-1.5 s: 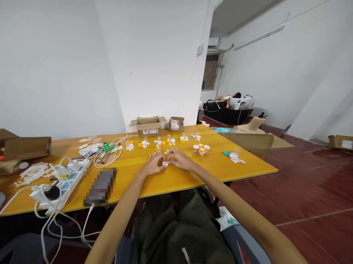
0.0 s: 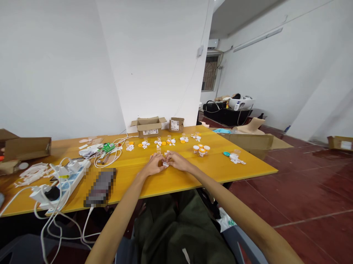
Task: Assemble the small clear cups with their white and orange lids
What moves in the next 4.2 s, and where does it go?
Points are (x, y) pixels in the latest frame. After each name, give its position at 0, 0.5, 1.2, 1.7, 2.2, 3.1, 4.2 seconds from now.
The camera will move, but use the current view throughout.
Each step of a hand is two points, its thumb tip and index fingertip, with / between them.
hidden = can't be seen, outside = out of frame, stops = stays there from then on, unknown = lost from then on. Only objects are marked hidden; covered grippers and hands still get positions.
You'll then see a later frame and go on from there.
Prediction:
right hand: (166, 163)/(166, 165) (166, 163)/(165, 165) (167, 163)/(165, 165) (167, 163)/(165, 165) (167, 163)/(165, 166) (172, 159)/(169, 161) (169, 161)/(167, 161)

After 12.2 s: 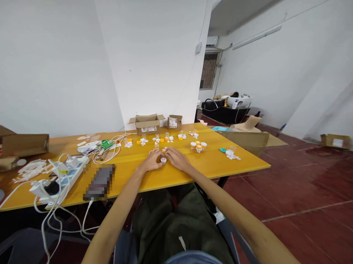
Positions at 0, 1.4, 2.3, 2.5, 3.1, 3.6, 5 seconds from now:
orange lid: hidden (152, 152) (153, 153) (153, 153) (160, 153) (164, 155) (163, 156)
left hand: (163, 163)/(164, 160) (151, 154)/(153, 150) (153, 154)/(154, 153) (154, 154)/(155, 153) (164, 155)/(164, 155) stops

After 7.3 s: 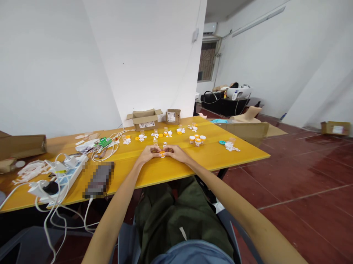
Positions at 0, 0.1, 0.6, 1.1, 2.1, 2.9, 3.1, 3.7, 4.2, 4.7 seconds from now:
left hand: (163, 156)/(160, 154) (163, 156)/(160, 154) (163, 157)/(160, 154) (165, 158)/(162, 152) (165, 155)/(163, 149) (166, 152)/(166, 148) (167, 151)/(167, 147) (166, 152)/(166, 147) (167, 153)/(167, 149) (167, 155)/(167, 152)
right hand: (161, 155)/(161, 154) (162, 155)/(161, 154) (162, 155)/(161, 154) (162, 154)/(162, 154) (161, 153)/(162, 155) (164, 152)/(165, 148) (165, 151)/(165, 147) (164, 152)/(165, 147) (165, 151)/(165, 149) (163, 152)/(165, 152)

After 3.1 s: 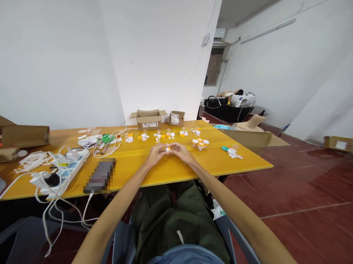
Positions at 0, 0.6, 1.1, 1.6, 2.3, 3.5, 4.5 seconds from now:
left hand: (169, 152)/(169, 148) (168, 153)/(169, 148) (169, 154)/(169, 150) (169, 156)/(169, 153) (163, 156)/(162, 152) (157, 151)/(159, 152) (159, 146)/(161, 147)
right hand: (167, 152)/(168, 148) (167, 153)/(168, 148) (167, 152)/(168, 150) (165, 152)/(167, 153) (171, 149)/(168, 148) (167, 150)/(164, 149) (166, 144)/(162, 145)

